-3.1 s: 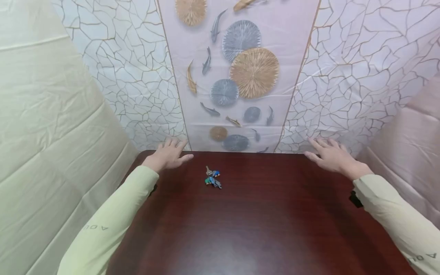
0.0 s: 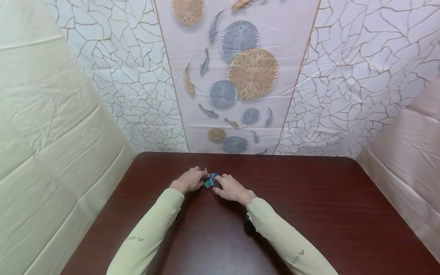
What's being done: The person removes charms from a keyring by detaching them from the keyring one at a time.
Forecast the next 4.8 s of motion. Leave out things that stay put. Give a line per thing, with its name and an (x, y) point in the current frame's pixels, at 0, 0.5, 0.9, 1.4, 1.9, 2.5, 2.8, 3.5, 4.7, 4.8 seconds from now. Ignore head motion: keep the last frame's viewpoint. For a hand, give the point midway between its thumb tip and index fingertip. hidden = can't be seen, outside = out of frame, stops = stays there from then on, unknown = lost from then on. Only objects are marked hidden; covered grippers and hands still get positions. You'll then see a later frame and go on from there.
keyring with keys and charms: (212, 180) (211, 180) (211, 181) (211, 182) (213, 185) (215, 183) (217, 178) (224, 174) (227, 176) (227, 177)
green charm: (208, 184) (207, 185) (208, 186) (208, 188) (210, 188) (215, 186) (220, 183) (226, 180) (236, 177) (237, 176)
left hand: (211, 179) (210, 181) (207, 182) (210, 180) (215, 176) (220, 172) (223, 169) (229, 164) (231, 167) (231, 167)
right hand: (218, 185) (219, 179) (217, 182) (218, 182) (218, 178) (220, 179) (225, 176) (233, 174) stops

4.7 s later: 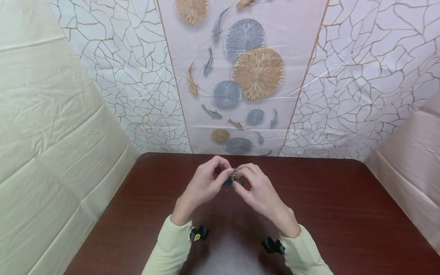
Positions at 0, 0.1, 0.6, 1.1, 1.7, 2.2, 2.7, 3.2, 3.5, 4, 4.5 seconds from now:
keyring with keys and charms: (231, 180) (231, 181) (234, 187) (238, 186) (243, 187) (245, 189) stops
green charm: (241, 181) (242, 180) (239, 187) (246, 187) (251, 187) (251, 188) (252, 188) (252, 189) (254, 190) (253, 194) (251, 196)
left hand: (235, 170) (235, 171) (236, 175) (240, 179) (245, 184) (245, 183) (247, 184) (247, 185) (247, 187) (246, 187) (243, 184)
right hand: (238, 180) (239, 180) (243, 178) (245, 175) (248, 174) (249, 174) (250, 174) (250, 176) (251, 178) (251, 180) (248, 183)

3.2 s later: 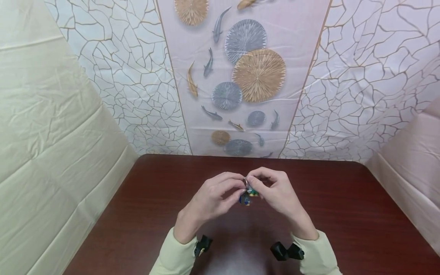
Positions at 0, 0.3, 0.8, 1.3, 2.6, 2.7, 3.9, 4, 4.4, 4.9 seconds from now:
keyring with keys and charms: (246, 195) (246, 197) (246, 197) (245, 195) (246, 200) (246, 200) (244, 208) (244, 209) (243, 208) (239, 205)
green charm: (253, 192) (254, 194) (254, 198) (252, 200) (256, 203) (256, 203) hidden hidden hidden hidden
right hand: (251, 179) (252, 181) (252, 184) (249, 187) (253, 187) (252, 188) (252, 196) (252, 197) (252, 198) (247, 198)

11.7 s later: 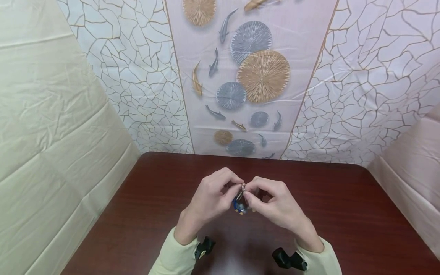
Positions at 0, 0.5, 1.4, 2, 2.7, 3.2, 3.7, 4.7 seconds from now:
green charm: hidden hidden hidden (272, 201) (289, 203) (300, 205) (310, 209) (313, 212)
right hand: (248, 195) (247, 196) (249, 196) (271, 190) (286, 192) (297, 194) (305, 199) (311, 203)

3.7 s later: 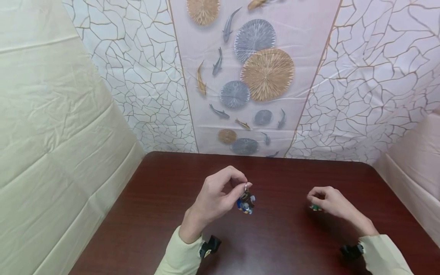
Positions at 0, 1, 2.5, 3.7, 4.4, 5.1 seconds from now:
right hand: (310, 197) (316, 201) (306, 186) (276, 191) (259, 198) (256, 202)

